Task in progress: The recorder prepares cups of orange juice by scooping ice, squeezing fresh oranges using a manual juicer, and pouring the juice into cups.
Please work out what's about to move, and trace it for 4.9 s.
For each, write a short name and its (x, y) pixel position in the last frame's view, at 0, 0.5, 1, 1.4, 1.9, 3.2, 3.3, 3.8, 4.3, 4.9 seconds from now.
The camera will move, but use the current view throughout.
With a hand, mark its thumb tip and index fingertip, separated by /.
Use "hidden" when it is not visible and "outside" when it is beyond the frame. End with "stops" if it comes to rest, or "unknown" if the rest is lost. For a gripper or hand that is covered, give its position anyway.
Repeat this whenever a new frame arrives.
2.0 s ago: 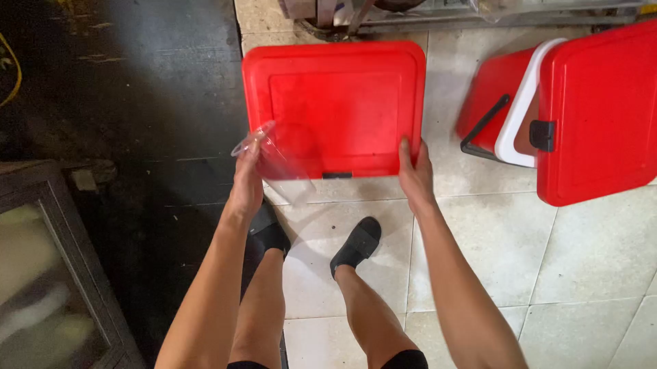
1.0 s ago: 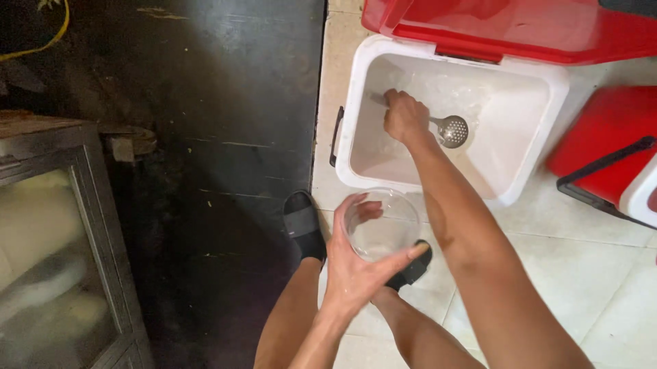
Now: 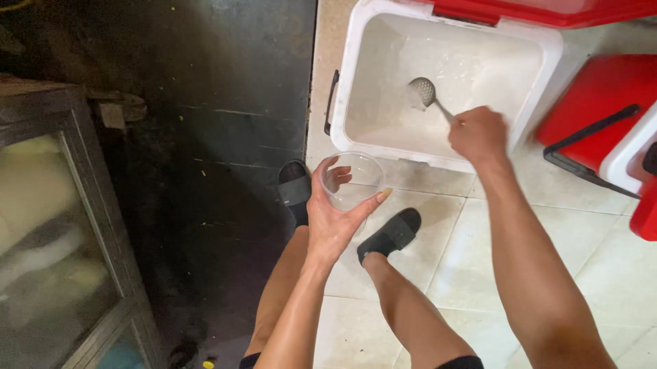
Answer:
clear plastic drinking cup: (352, 181) (338, 181) (412, 106) (369, 131) (340, 151) (317, 134) (315, 135) (340, 136) (433, 102) (321, 143)
perforated metal ladle: (436, 104) (382, 116) (496, 145) (510, 75) (388, 114) (428, 110) (400, 108) (421, 123) (612, 151) (387, 97)
left hand: (385, 198)/(334, 157) (365, 197)/(307, 151) (442, 131)/(390, 71) (405, 154)/(342, 97) (370, 171)/(321, 123) (357, 154)/(297, 105) (353, 154)/(293, 105) (369, 159)/(324, 103) (466, 136)/(413, 63) (359, 165)/(299, 118)
right hand: (455, 124)/(452, 127) (407, 126)/(407, 123) (488, 183)/(485, 161) (489, 113)/(493, 101) (399, 119)/(400, 123) (439, 131)/(439, 137) (420, 121)/(423, 133) (464, 131)/(456, 131) (532, 213)/(542, 185) (413, 109)/(414, 116)

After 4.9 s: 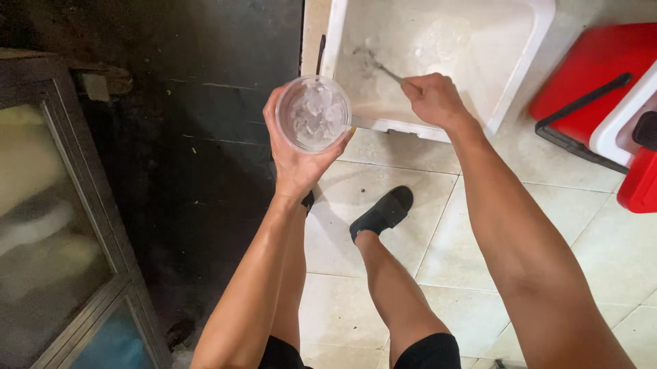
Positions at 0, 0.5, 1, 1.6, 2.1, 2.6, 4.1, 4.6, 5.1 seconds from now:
red cooler lid: outside outside outside outside hidden hidden hidden (315, 143) (315, 143)
clear plastic drinking cup: (313, 114) (334, 103) (452, 80) (233, 348) outside outside outside outside outside
perforated metal ladle: (381, 68) (439, 89) (618, 121) (398, 182) hidden hidden hidden hidden hidden
left hand: (351, 137)/(290, 87) (372, 129)/(306, 65) (465, 114)/(424, 31) (295, 364)/(200, 266) outside outside outside outside outside
right hand: (409, 84)/(410, 92) (482, 106)/(471, 106) (524, 201)/(536, 172) outside unknown

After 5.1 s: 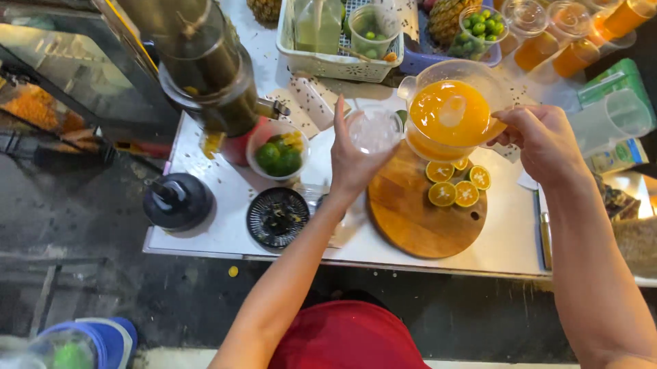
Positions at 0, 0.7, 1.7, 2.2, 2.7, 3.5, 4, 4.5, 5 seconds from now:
clear plastic drinking cup: (374, 130) (381, 114) stops
clear juicer jug: (453, 109) (446, 106) (440, 93) (418, 77) (385, 77) (209, 176) (154, 192) (160, 205) (160, 205)
black juicer strainer: (278, 217) (278, 217) (278, 217) (278, 217) (278, 217) (278, 217) (278, 217) (278, 217) (259, 220)
left hand: (398, 147)/(337, 97) (395, 138)/(370, 95) (400, 130)/(378, 91) (396, 141)/(363, 88) (366, 187)/(359, 155) (182, 228)/(117, 211) (188, 230)/(108, 199) (189, 246)/(182, 236) (231, 230)/(221, 224)
right hand: (505, 114)/(491, 124) (483, 96)/(487, 115) (465, 74)/(480, 82) (410, 60)/(433, 63) (384, 78)/(410, 74) (276, 181)/(271, 199) (182, 209)/(191, 224) (291, 210)/(302, 207) (288, 225)/(296, 207)

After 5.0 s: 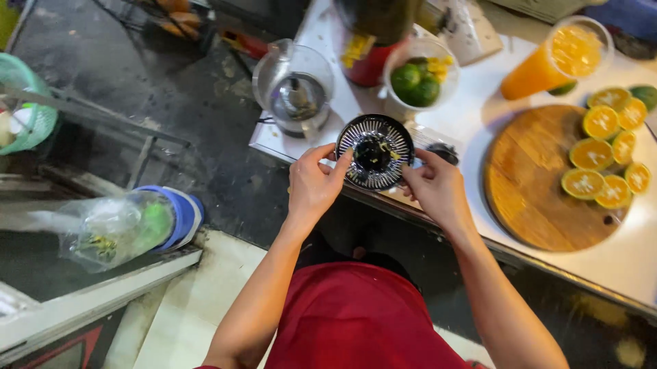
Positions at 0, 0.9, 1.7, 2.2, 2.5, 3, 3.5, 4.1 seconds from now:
black juicer strainer: (375, 152) (288, 84) (284, 86) (282, 89) (283, 91) (286, 89) (279, 86) (291, 90)
left hand: (349, 154)/(336, 144) (283, 77)/(244, 60) (255, 86)/(247, 71) (252, 92)/(247, 76) (252, 92)/(247, 76) (253, 95)/(248, 77) (249, 92)/(242, 78) (589, 206)/(580, 168)
right hand: (403, 166)/(411, 150) (325, 93)/(328, 76) (285, 102)/(293, 73) (282, 102)/(271, 71) (280, 97)/(253, 60) (283, 100)/(256, 35) (277, 102)/(257, 25) (586, 242)/(599, 235)

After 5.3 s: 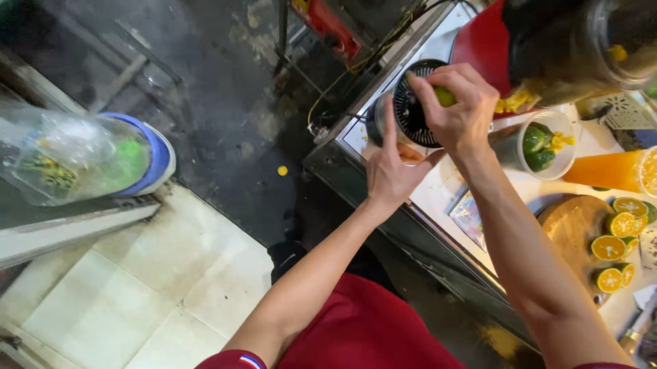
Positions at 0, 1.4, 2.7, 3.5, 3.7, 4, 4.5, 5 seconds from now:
green-skinned orange half: (442, 97) (435, 102) (503, 86) (558, 142) (530, 130) (546, 155) (220, 184) outside
clear plastic cup for peels: (539, 146) (539, 146) (539, 146) (539, 146) (530, 142) (550, 168) (233, 202) outside
left hand: (445, 155)/(382, 97) (443, 161)/(384, 102) (439, 159)/(387, 95) (528, 160)/(519, 143) (521, 155)/(507, 124) (538, 173)/(527, 134) (164, 247)/(174, 196) (87, 187)/(110, 195)
right hand: (413, 85)/(427, 82) (423, 77)/(419, 89) (541, 59)/(519, 62) (577, 172)/(589, 161) (558, 206)/(547, 193) (519, 200)/(477, 191) (268, 177)/(234, 177) (0, 99)/outside

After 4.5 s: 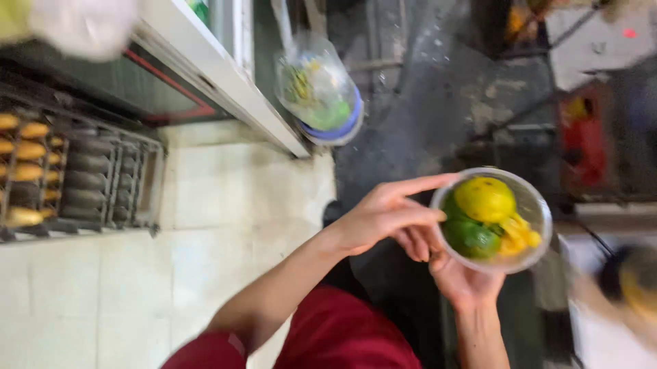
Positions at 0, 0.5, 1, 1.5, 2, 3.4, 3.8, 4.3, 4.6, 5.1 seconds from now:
clear juicer jug: outside outside outside outside outside outside (653, 274) stops
green-skinned orange half: (485, 199) (312, 31) hidden hidden hidden hidden hidden hidden hidden hidden
clear plastic cup for peels: (490, 220) (334, 36) (321, 46) (441, 164) outside outside stops
left hand: (426, 206)/(450, 178) (305, 113)/(309, 128) (305, 125)/(308, 132) (437, 196)/(441, 130) outside outside outside outside stops
right hand: (503, 224)/(468, 199) (350, 36)/(351, 28) (320, 60)/(336, 40) (473, 179)/(445, 164) outside outside outside outside outside outside

